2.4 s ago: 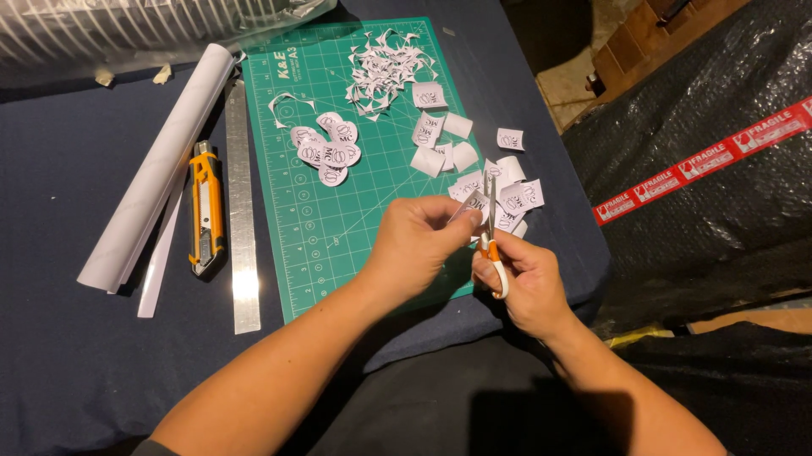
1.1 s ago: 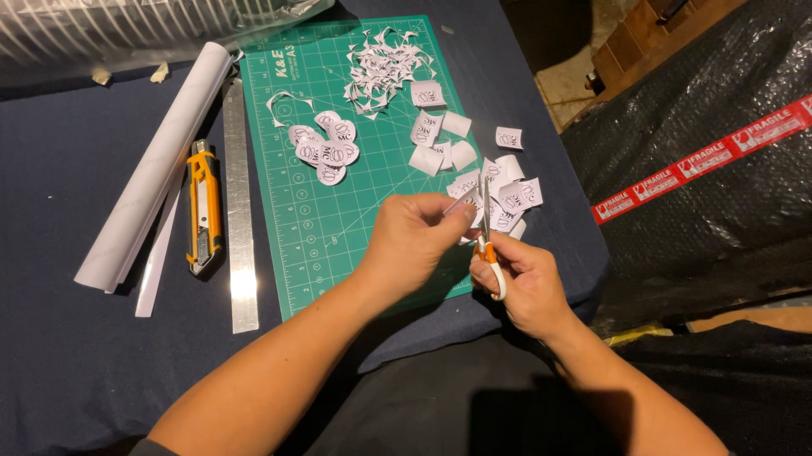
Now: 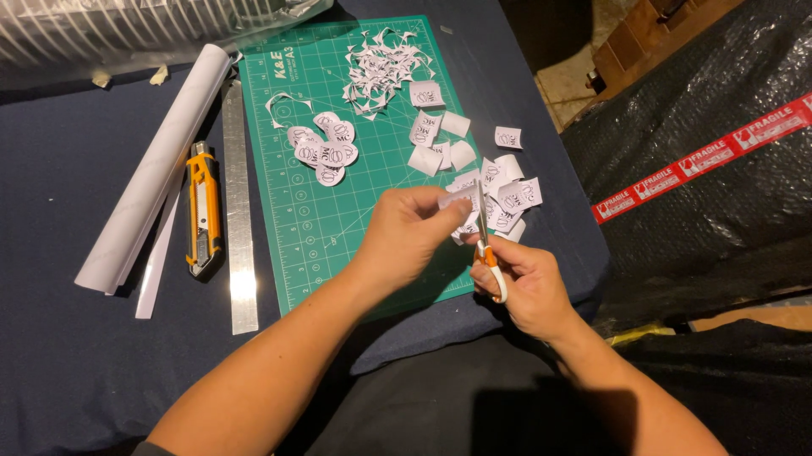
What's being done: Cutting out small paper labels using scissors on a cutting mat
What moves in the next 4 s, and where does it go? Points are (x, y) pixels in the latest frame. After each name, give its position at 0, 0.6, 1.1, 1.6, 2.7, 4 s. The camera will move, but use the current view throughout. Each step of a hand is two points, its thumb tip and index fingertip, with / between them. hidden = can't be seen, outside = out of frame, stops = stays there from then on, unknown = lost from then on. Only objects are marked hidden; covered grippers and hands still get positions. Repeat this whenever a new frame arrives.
small white printed paper label: (461, 201) (467, 210) (467, 211) (462, 208) (464, 209) (467, 217)
left hand: (467, 209)/(470, 215) (466, 214)/(471, 221) (468, 213)/(472, 220) (469, 209)/(474, 222) (469, 211)/(474, 223) (469, 215)/(469, 233)

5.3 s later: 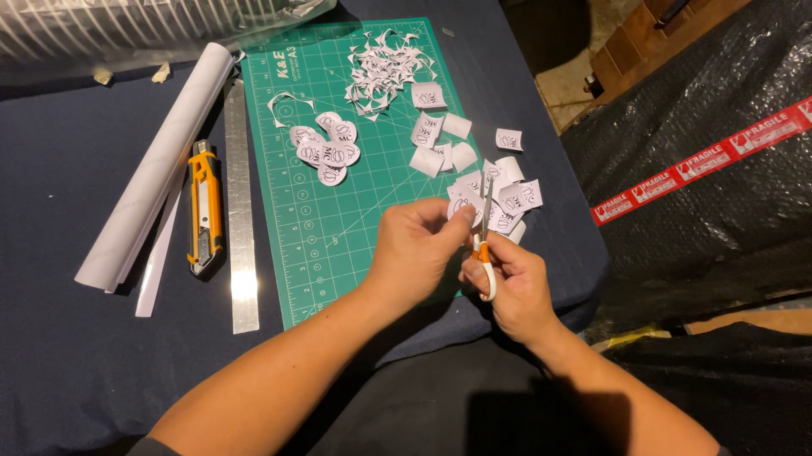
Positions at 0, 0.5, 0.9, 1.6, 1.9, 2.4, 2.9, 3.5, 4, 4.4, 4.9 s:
right hand: (465, 261)/(465, 233) (467, 264)/(464, 237) (466, 263)/(464, 236) (468, 267)/(465, 238) (469, 266)/(466, 237) (470, 265)/(466, 236) (471, 268)/(468, 235) (475, 273)/(469, 243) (475, 272)/(469, 243) (476, 275)/(472, 243) (468, 269)/(464, 239)

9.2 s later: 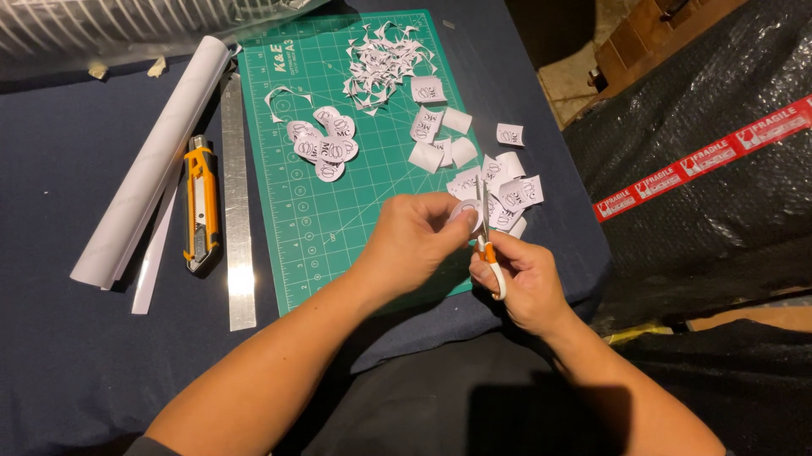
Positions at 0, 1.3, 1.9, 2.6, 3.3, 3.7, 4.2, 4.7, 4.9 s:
orange and white scissors: (487, 244) (488, 249) (487, 248) (486, 250) (485, 250) (485, 250) (487, 255) (489, 259) (489, 261)
small white printed paper label: (466, 215) (465, 219) (464, 219) (461, 221) (460, 220) (458, 220) (458, 225) stops
left hand: (468, 217)/(468, 232) (467, 218)/(468, 235) (466, 219)/(467, 235) (464, 223)/(465, 238) (465, 222)/(468, 235) (462, 222)/(467, 235) (462, 226)/(462, 240) (458, 233)/(456, 248) (457, 236)/(455, 250)
right hand: (473, 267)/(467, 241) (473, 270)/(469, 241) (475, 270)/(469, 242) (473, 273)/(468, 241) (472, 273)/(466, 243) (472, 272)/(466, 240) (475, 277)/(469, 243) (477, 283)/(470, 248) (478, 286)/(471, 252)

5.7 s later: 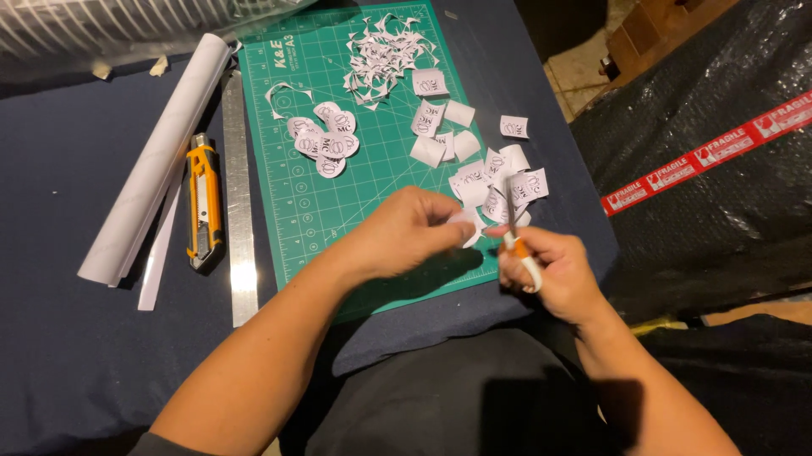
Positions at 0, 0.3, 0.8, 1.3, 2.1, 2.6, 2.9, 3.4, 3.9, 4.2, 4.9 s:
orange and white scissors: (515, 241) (553, 212) (550, 212) (549, 210) (528, 207) (535, 179) (513, 218) (489, 221) stops
small white printed paper label: (466, 224) (409, 177) (329, 111) (273, 114) stops
small white printed paper label: (428, 151) (428, 151) (428, 151) (449, 168) (491, 201) (481, 202) (469, 181) (467, 188) stops
left hand: (463, 233)/(459, 250) (434, 186)/(436, 187) (345, 111)/(331, 100) (422, 153)/(409, 154) (485, 189)/(472, 183) (494, 207)/(486, 196) (478, 187)/(470, 181) (483, 185)/(480, 187) (483, 187)/(483, 191) (482, 190)/(481, 197) (477, 191)/(478, 195)
right hand: (496, 257)/(491, 248) (535, 229)/(528, 206) (534, 226)/(528, 202) (535, 224)/(526, 202) (495, 222)/(509, 190) (498, 191)/(517, 155) (482, 235)/(491, 203) (469, 244)/(472, 215) stops

